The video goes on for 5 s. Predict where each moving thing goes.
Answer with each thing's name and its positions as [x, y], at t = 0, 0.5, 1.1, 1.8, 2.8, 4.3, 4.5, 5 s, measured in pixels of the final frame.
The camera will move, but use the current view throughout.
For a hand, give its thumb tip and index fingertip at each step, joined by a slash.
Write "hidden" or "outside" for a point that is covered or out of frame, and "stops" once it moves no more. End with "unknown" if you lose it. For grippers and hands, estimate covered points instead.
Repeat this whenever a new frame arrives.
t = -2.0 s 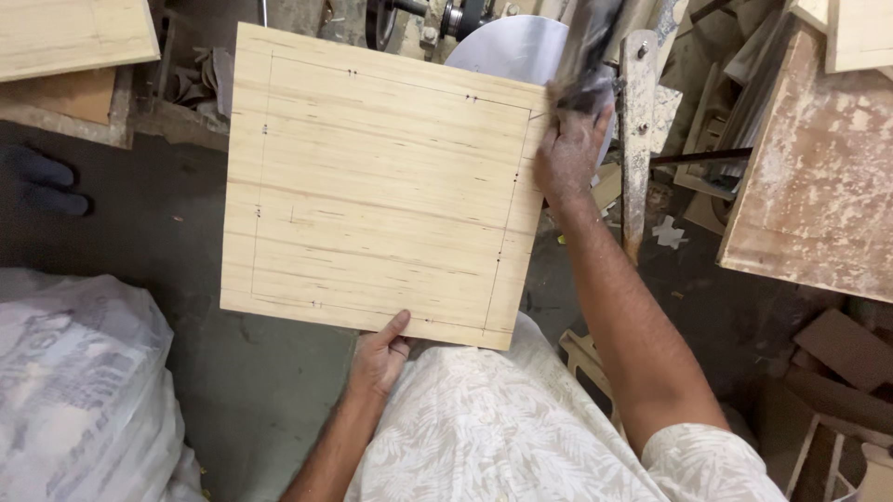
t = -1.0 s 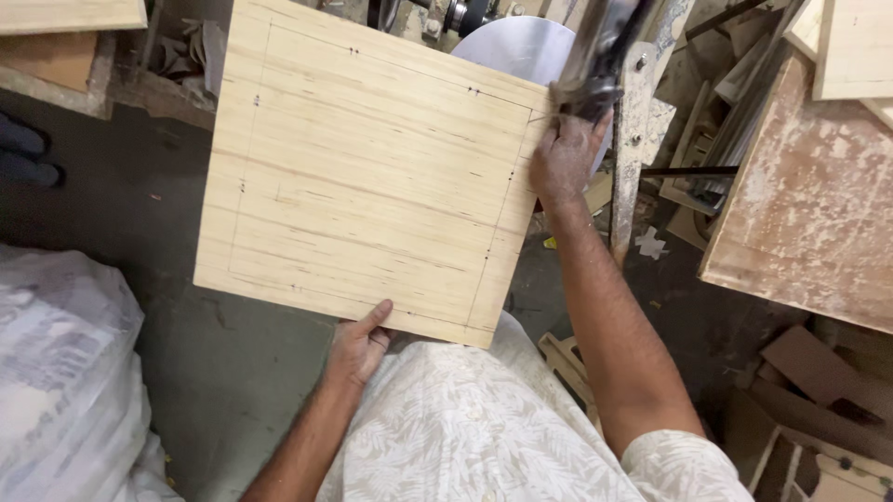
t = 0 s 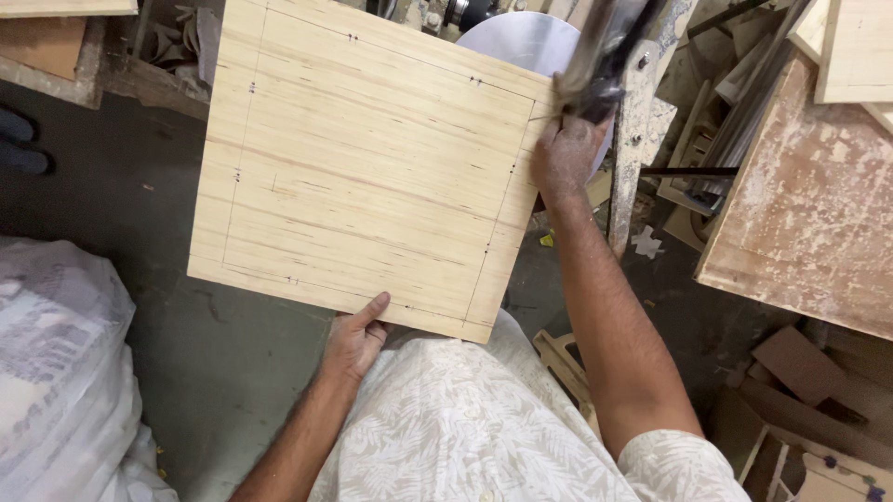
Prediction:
light wooden panel with pencil outline: [370, 165] [371, 159] [370, 157] [369, 155] [366, 155] [376, 145] stops
left hand: [384, 299]/[374, 274] [380, 294]/[371, 269] [382, 291]/[375, 267] [384, 292]/[374, 266] [376, 285]/[366, 261] [381, 280]/[374, 258] stops
right hand: [559, 111]/[574, 92] [566, 123]/[567, 89] [569, 127]/[561, 78] [561, 124]/[581, 65] [564, 127]/[589, 72] [570, 101]/[582, 73] [574, 89]/[583, 64] [573, 96]/[593, 61]

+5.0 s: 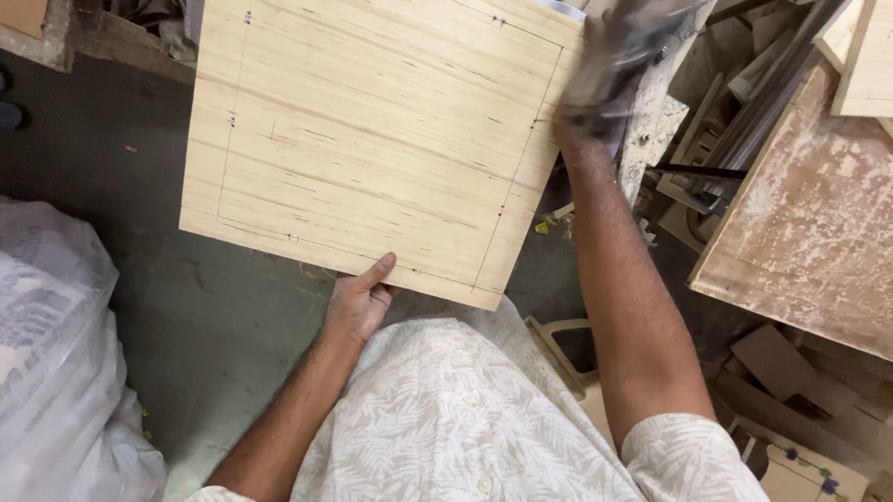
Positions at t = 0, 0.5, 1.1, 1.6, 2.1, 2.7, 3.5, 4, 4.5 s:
light wooden panel with pencil outline: [382, 119] [373, 131] [336, 3] outside outside outside outside outside outside
paint-spattered wooden lever handle: [642, 135] [642, 135] [642, 135] [642, 135] [642, 135] [616, 136] [592, 144] stops
left hand: [389, 260]/[380, 234] [382, 275]/[376, 248] [201, 81]/[184, 58] outside outside [490, 52]/outside [481, 50]/outside [465, 22]/outside [471, 34]/outside
right hand: [594, 68]/[618, 31] [572, 90]/[594, 37] [546, 107]/[565, 76] [497, 142]/[526, 108] [444, 140]/[501, 103] [624, 209]/[608, 192] [697, 126]/[663, 131] outside outside

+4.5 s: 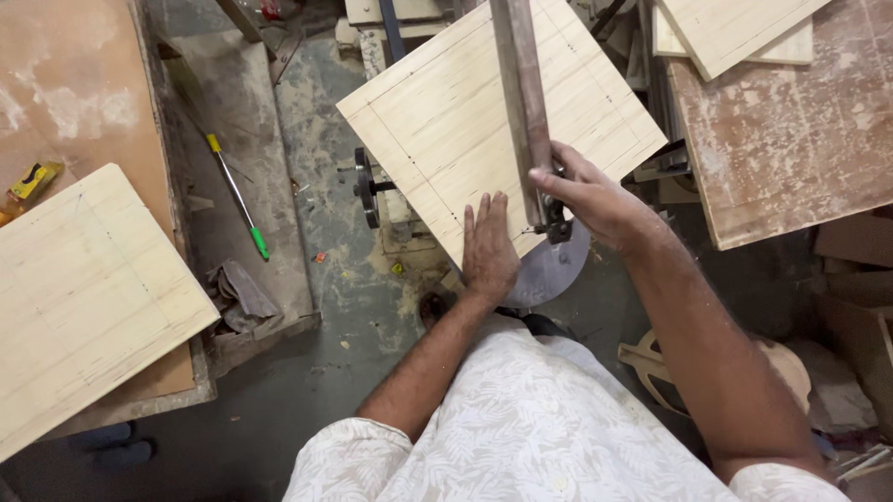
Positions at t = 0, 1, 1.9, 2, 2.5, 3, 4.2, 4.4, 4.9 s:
light wooden panel with pencil outline: [500, 128] [500, 127] [493, 124] [504, 134] [507, 138] [563, 127] [535, 149] [539, 148] [550, 150]
left hand: [500, 236]/[499, 195] [505, 245]/[512, 208] [521, 234]/[529, 220] [523, 260]/[533, 239] [453, 257]/[430, 234] [459, 236]/[452, 226] [526, 239]/[530, 244] [523, 243]/[526, 237] [521, 245]/[528, 235]
right hand: [536, 178]/[550, 151] [540, 164]/[546, 133] [523, 267]/[517, 232] [513, 230]/[522, 179] [691, 152]/[650, 109] [675, 167]/[672, 196] [622, 219]/[606, 236] stops

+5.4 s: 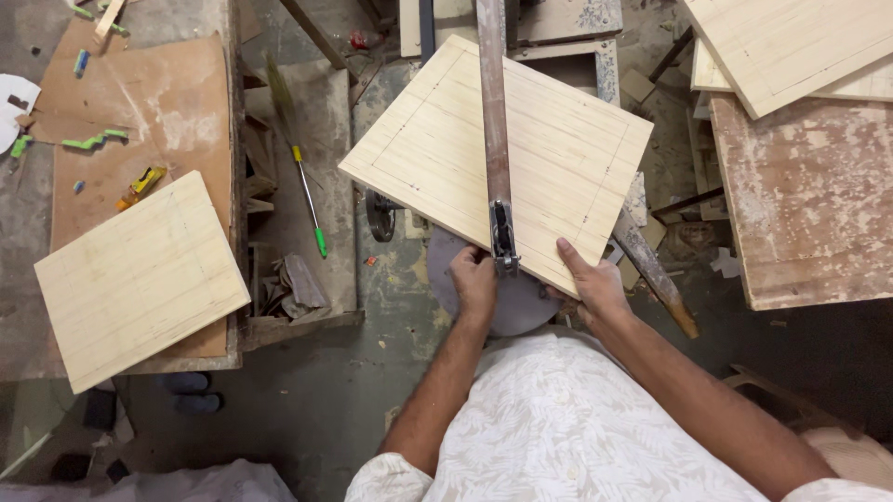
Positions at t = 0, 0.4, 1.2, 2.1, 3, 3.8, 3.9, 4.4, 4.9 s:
light wooden panel with pencil outline: [502, 165] [510, 157] [504, 171] [468, 168] [461, 165] [485, 156] [492, 162] [503, 156] [464, 146]
paint-spattered wooden lever handle: [642, 257] [642, 257] [642, 257] [642, 257] [642, 257] [642, 257] [642, 257] [628, 239] [590, 214]
left hand: [490, 258]/[495, 249] [484, 253]/[468, 229] [498, 279]/[500, 265] [484, 263]/[489, 259] [486, 261]/[490, 254] [496, 268]/[491, 228] [498, 273]/[493, 232] [508, 273]/[499, 234] [485, 276]/[458, 238]
right hand: [563, 241]/[557, 255] [555, 251]/[561, 257] [509, 244]/[530, 192] [467, 197]/[510, 173] [473, 200]/[508, 188] [615, 153]/[596, 141] [657, 188]/[652, 216] [626, 281]/[647, 297] [542, 198]/[604, 177]

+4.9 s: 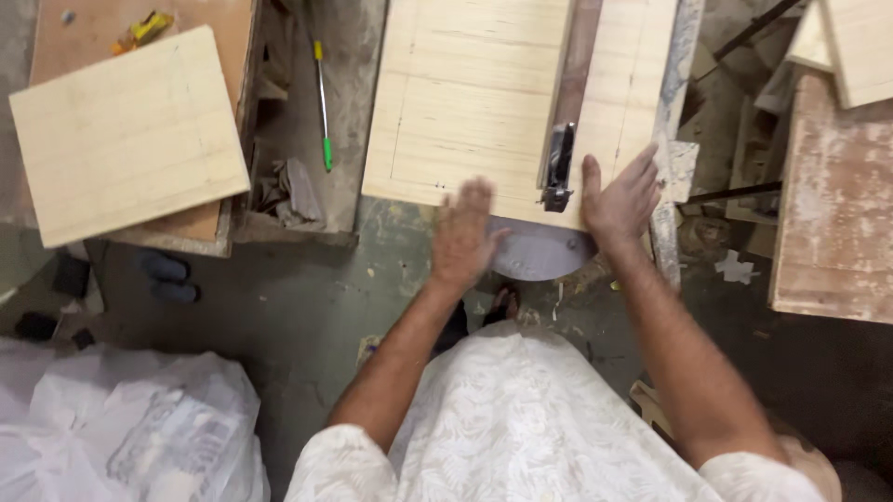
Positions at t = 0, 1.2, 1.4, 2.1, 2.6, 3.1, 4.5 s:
light wooden panel with pencil outline: [519, 84] [426, 201] [426, 200] [420, 206] [421, 201] [418, 199] [427, 202]
left hand: [512, 232]/[491, 186] [439, 316]/[449, 308] [438, 314]/[444, 305] [436, 327]/[438, 315] [435, 325]/[438, 314] [433, 322]/[433, 308] [443, 323]/[443, 310]
right hand: [590, 160]/[665, 149] [543, 177]/[547, 148] [543, 179]/[548, 151] [544, 190]/[542, 159] [546, 193]/[543, 161] [547, 191]/[545, 160] [551, 184]/[547, 155]

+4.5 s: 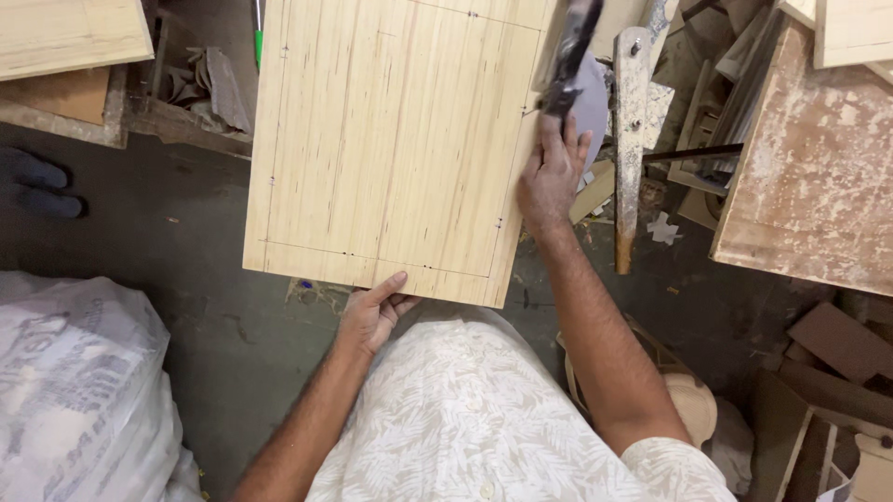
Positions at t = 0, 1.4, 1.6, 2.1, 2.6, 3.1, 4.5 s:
light wooden panel with pencil outline: [398, 134] [401, 124] [403, 123] [405, 118] [409, 116] [407, 113] [409, 107]
left hand: [401, 278]/[399, 261] [405, 267]/[408, 254] [403, 265]/[405, 253] [406, 263]/[409, 251] [408, 262]/[409, 247] [407, 258]/[408, 245] [410, 254]/[413, 244]
right hand: [543, 141]/[546, 105] [553, 138]/[556, 106] [554, 139]/[557, 106] [556, 135]/[553, 107] [557, 135]/[561, 101] [558, 134]/[561, 104] [559, 135]/[560, 124]

